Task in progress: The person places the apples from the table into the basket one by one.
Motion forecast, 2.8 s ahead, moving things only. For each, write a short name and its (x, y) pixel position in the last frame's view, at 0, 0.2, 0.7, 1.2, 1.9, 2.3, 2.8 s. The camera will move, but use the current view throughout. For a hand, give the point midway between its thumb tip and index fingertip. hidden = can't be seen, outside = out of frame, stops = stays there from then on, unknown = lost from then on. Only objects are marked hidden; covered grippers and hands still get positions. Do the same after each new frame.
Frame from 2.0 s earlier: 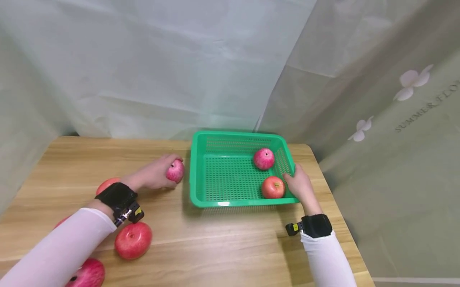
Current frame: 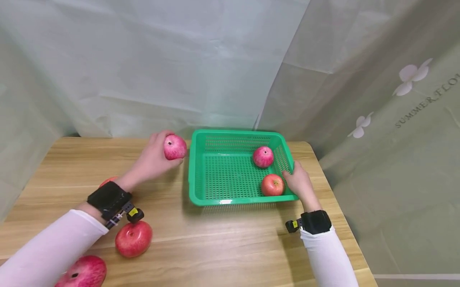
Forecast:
pink streaked apple: (175, 147) (178, 145) (194, 143) (212, 144) (221, 149) (228, 153) (240, 163)
left hand: (169, 148) (173, 144) (191, 142) (208, 144) (216, 151) (223, 155) (234, 163)

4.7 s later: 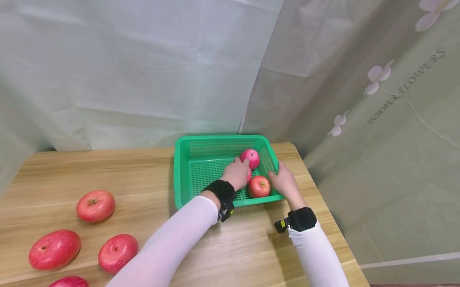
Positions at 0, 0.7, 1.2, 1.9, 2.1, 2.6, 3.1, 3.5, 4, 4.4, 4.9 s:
left hand: (238, 170) (236, 172) (234, 171) (223, 162) (202, 164) (134, 202) (119, 215) (121, 237) (120, 254) (121, 257) (121, 259)

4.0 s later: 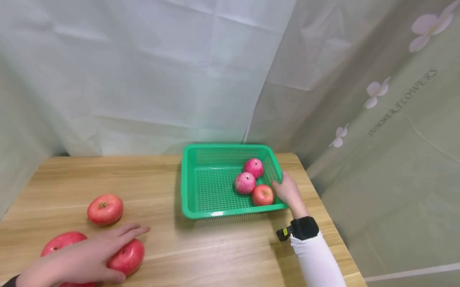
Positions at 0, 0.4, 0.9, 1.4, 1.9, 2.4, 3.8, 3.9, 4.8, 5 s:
red apple: (126, 257) (126, 257) (126, 257) (126, 257) (128, 255) (127, 255) (127, 256) (127, 256) (132, 240) (137, 234)
left hand: (129, 254) (129, 257) (129, 259) (128, 258) (130, 257) (127, 258) (125, 259) (126, 259) (131, 244) (134, 239)

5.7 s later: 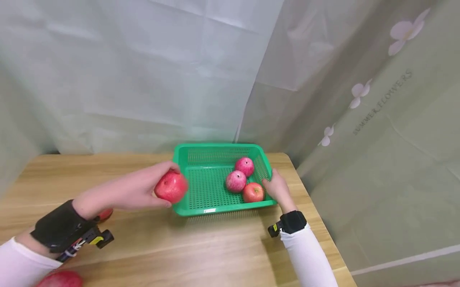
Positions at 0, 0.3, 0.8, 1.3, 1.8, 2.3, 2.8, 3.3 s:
red apple: (171, 187) (183, 173) (196, 168) (202, 166) (208, 166) (209, 170) (213, 168) (217, 166)
left hand: (167, 190) (178, 176) (191, 170) (197, 168) (203, 168) (205, 172) (208, 171) (210, 169)

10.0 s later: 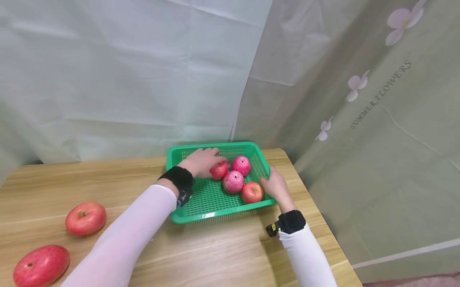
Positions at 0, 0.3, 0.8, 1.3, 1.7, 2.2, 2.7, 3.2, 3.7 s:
left hand: (213, 169) (209, 169) (209, 170) (200, 171) (179, 171) (150, 177) (129, 183) (113, 213) (91, 249)

